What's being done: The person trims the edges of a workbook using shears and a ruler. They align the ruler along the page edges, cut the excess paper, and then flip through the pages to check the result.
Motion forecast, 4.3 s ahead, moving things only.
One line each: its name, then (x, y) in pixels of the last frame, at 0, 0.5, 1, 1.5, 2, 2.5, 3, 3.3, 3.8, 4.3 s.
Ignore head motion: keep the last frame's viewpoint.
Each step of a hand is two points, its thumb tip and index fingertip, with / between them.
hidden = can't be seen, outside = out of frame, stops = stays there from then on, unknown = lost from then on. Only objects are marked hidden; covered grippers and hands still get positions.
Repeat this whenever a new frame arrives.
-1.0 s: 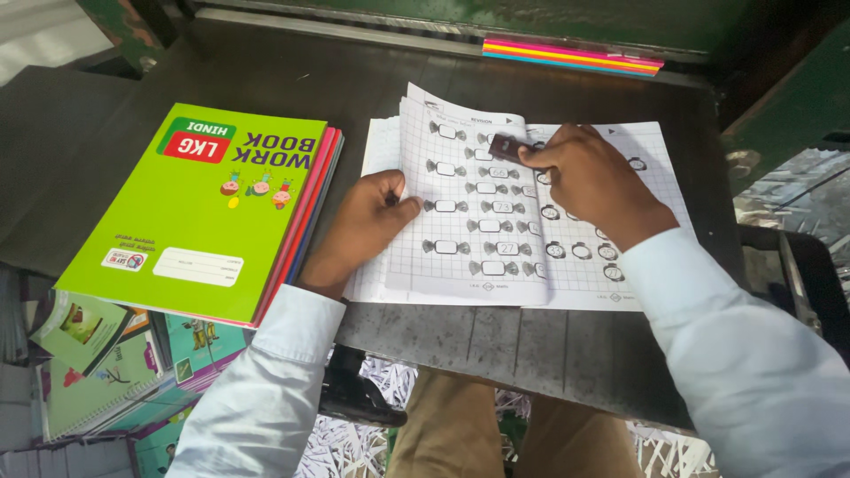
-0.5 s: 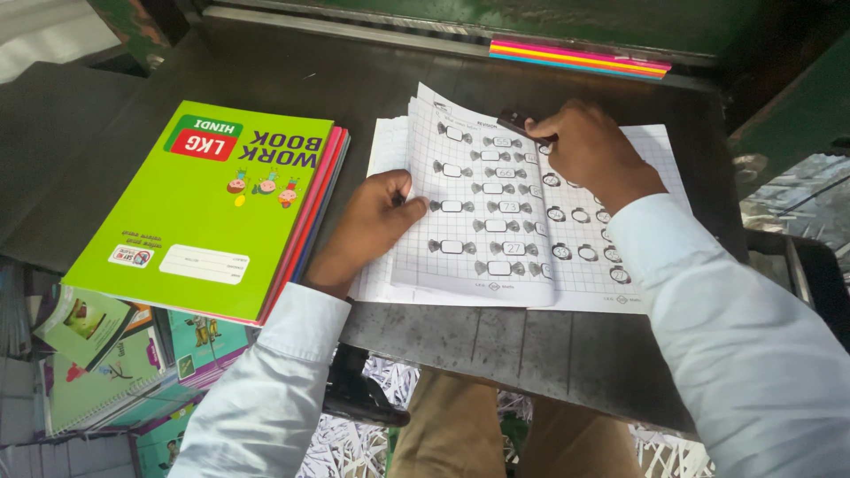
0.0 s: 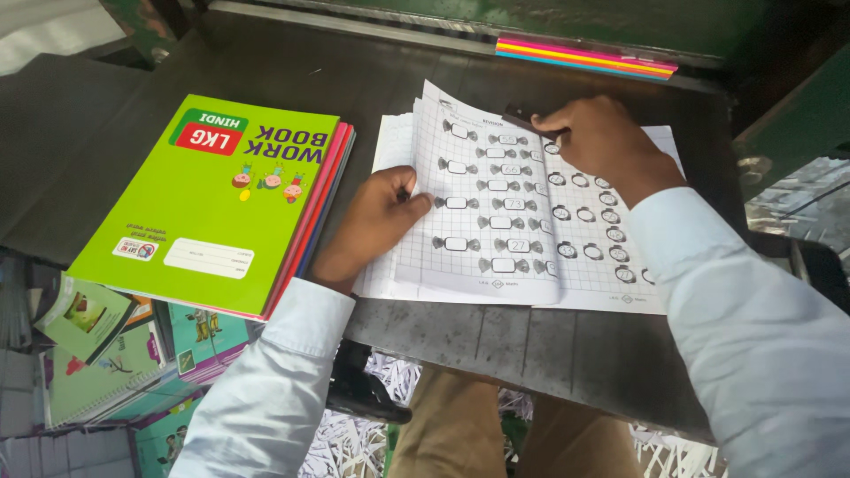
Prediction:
dark brown ruler: (526, 118) (517, 153) (508, 186) (505, 233) (503, 277) (598, 217) (721, 223) (717, 222) (721, 229) (721, 229)
left hand: (429, 202)/(414, 212) (427, 196)/(416, 206) (425, 193)/(417, 203) (422, 194)/(411, 204) (418, 193)/(411, 203) (419, 193)/(408, 206) (415, 196)/(402, 207) (412, 195)/(401, 206) (408, 197)/(397, 206) (411, 199)/(400, 178)
right hand: (565, 139)/(531, 118) (565, 173)/(527, 153) (563, 209)/(519, 184) (566, 260)/(516, 231) (570, 313)/(517, 279) (645, 272)/(617, 225) (725, 248)/(732, 222) (714, 239)/(723, 219) (679, 289)/(722, 278) (660, 310)/(711, 291)

